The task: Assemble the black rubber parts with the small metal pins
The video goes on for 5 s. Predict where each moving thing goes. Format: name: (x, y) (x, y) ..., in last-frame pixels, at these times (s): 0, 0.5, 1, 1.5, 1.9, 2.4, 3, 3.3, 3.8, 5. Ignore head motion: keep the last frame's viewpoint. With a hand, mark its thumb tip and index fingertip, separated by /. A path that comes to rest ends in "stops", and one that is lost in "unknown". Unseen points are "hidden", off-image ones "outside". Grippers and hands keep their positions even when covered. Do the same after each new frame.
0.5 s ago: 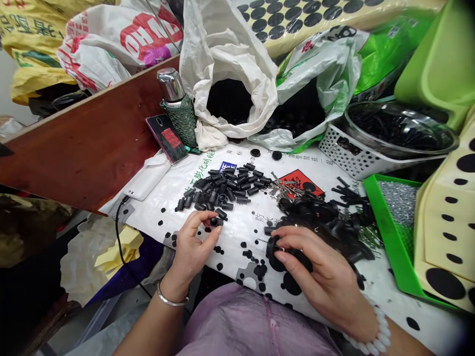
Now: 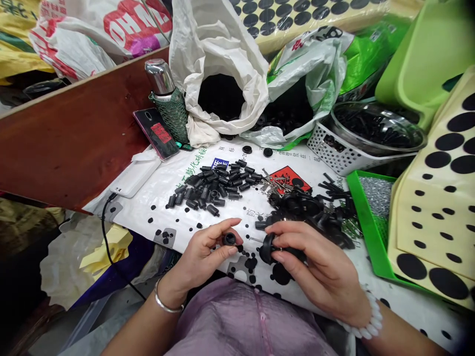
black rubber disc: (267, 248) (255, 261) (259, 252) (261, 259) (261, 259) (265, 247) (265, 244) (267, 247) (275, 247) hidden
black rubber sleeve: (229, 239) (240, 258) (247, 249) (250, 256) (250, 258) (251, 248) (256, 245) (256, 246) (264, 248) hidden
left hand: (235, 248)/(240, 223) (248, 264)/(256, 250) (252, 254)/(261, 237) (254, 264)/(258, 260) (253, 263)/(254, 259) (257, 255)/(259, 244) (257, 251)/(263, 240) (261, 252)/(264, 250) (263, 256)/(269, 242) (248, 216)/(251, 204)
right hand: (280, 251)/(274, 248) (270, 266)/(260, 264) (272, 256)/(257, 243) (273, 272)/(257, 247) (272, 274)/(255, 247) (269, 266)/(260, 224) (259, 253)/(262, 243) (271, 257)/(259, 229) (271, 257)/(274, 254) (281, 179)/(281, 175)

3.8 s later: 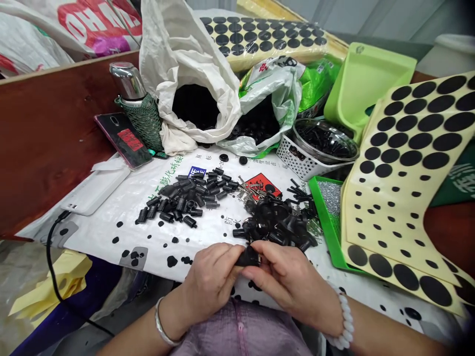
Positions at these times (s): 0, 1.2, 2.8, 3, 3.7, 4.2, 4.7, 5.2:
black rubber disc: (243, 160) (243, 160) (259, 179) (278, 223) (277, 263) (274, 269) (274, 278) (263, 281)
small metal pin: hidden hidden hidden (335, 258) (294, 267) (286, 273) (285, 282) (276, 283)
left hand: (240, 266)/(246, 251) (226, 225)/(228, 212) (265, 185)/(261, 173) (283, 231)/(291, 212) (279, 279)/(293, 254) (281, 289)/(279, 256) (283, 299)/(281, 270) (260, 283)/(264, 295)
right hand: (247, 267)/(251, 262) (256, 186)/(256, 182) unknown

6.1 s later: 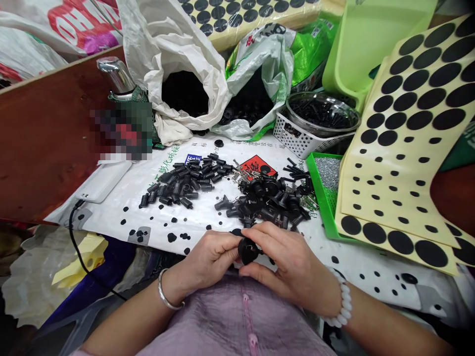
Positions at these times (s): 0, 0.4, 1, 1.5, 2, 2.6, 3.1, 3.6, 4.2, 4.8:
black rubber disc: (248, 250) (245, 247) (239, 246) (251, 235) (252, 234) (242, 241) (241, 238) (234, 242) (236, 239) (237, 239)
black rubber sleeve: hidden hidden hidden (184, 203) (197, 209) (225, 237) (228, 234) (224, 243) (224, 241) (225, 237)
left hand: (246, 250)/(239, 267) (242, 245)/(236, 263) (235, 245)/(242, 249) (180, 206)/(187, 199) (193, 213)/(198, 204) (224, 243)/(231, 232) (226, 239)/(231, 234) (221, 243)/(225, 240) (223, 239)/(227, 238) (226, 240)/(231, 237)
right hand: (242, 269)/(241, 237) (239, 260)/(237, 232) (247, 248)/(240, 245) (263, 239)/(259, 235) (263, 237)/(258, 234) (254, 241)/(245, 239) (252, 236)/(244, 234) (244, 239)/(235, 239) (248, 248)/(235, 228) (246, 245)/(236, 225)

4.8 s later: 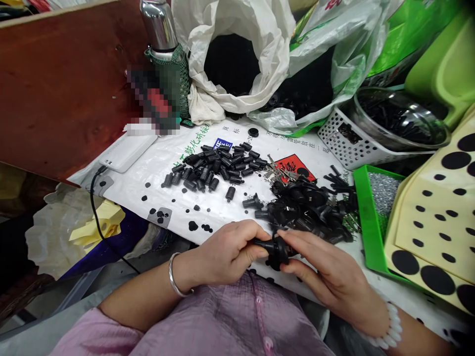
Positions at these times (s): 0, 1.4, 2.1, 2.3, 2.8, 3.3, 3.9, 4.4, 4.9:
black rubber disc: (278, 252) (273, 243) (280, 249) (282, 243) (277, 232) (275, 248) (280, 251) (283, 253) (287, 254)
black rubber sleeve: (262, 245) (258, 241) (263, 247) (265, 242) (263, 233) hidden hidden hidden hidden
left hand: (265, 250)/(268, 247) (257, 248)/(262, 239) (265, 255)/(267, 245) (267, 250)/(264, 237) (264, 240)/(264, 228) (279, 277)/(282, 227) (301, 277)/(284, 236) (306, 284)/(294, 237) (295, 280)/(301, 243)
right hand: (288, 261)/(279, 235) (273, 250)/(278, 249) (289, 258)/(273, 222) (286, 253)/(274, 217) (268, 247)/(267, 229) (273, 255)/(273, 241) (285, 262)/(292, 255) (284, 265)/(283, 247) (290, 263)/(281, 246)

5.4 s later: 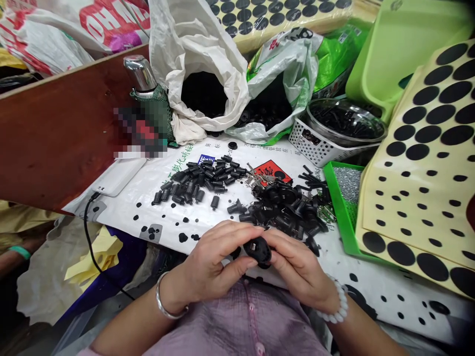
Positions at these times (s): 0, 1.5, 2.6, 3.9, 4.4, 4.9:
black rubber disc: (258, 250) (250, 237) (237, 212) (237, 230) (243, 248) (250, 265)
black rubber sleeve: hidden (259, 238) (246, 215) hidden hidden hidden
left hand: (253, 262)/(269, 232) (242, 232)/(253, 222) (235, 220)/(236, 201) (231, 248)/(218, 198) (238, 269)/(248, 223) (263, 294)/(265, 235)
right hand: (268, 252)/(253, 240) (261, 239)/(251, 232) (247, 219)/(244, 212) (244, 236)/(240, 223) (252, 252)/(243, 235) (262, 260)/(250, 240)

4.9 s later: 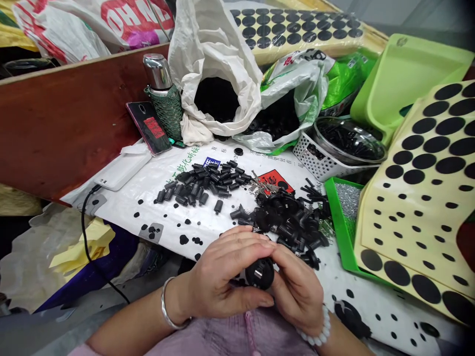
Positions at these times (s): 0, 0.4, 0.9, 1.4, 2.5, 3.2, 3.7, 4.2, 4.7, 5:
black rubber disc: (260, 274) (260, 254) (261, 240) (257, 230) (239, 222) hidden hidden hidden hidden hidden
black rubber sleeve: hidden hidden hidden (267, 236) (248, 228) hidden hidden hidden hidden hidden
pile of assembled black rubber parts: (287, 221) (287, 221) (287, 221) (287, 221) (287, 221) (287, 221) (282, 224) (293, 211) (296, 211) (287, 218)
left hand: (273, 305)/(280, 245) (258, 260)/(269, 223) (256, 257)/(268, 220) (247, 245)/(265, 221) (233, 233)/(239, 211) (256, 254)/(241, 206) (271, 262)/(265, 206) (287, 246)/(286, 197) (275, 209)/(263, 175) (239, 173)/(240, 163)
right hand: (270, 269)/(259, 249) (268, 263)/(262, 248) (269, 251)/(265, 234) (264, 244)/(258, 231) (244, 232)/(239, 231) (309, 218)/(313, 205) (288, 239)/(303, 207) (295, 225)/(309, 202) (327, 213)/(329, 194) (274, 177)/(273, 173)

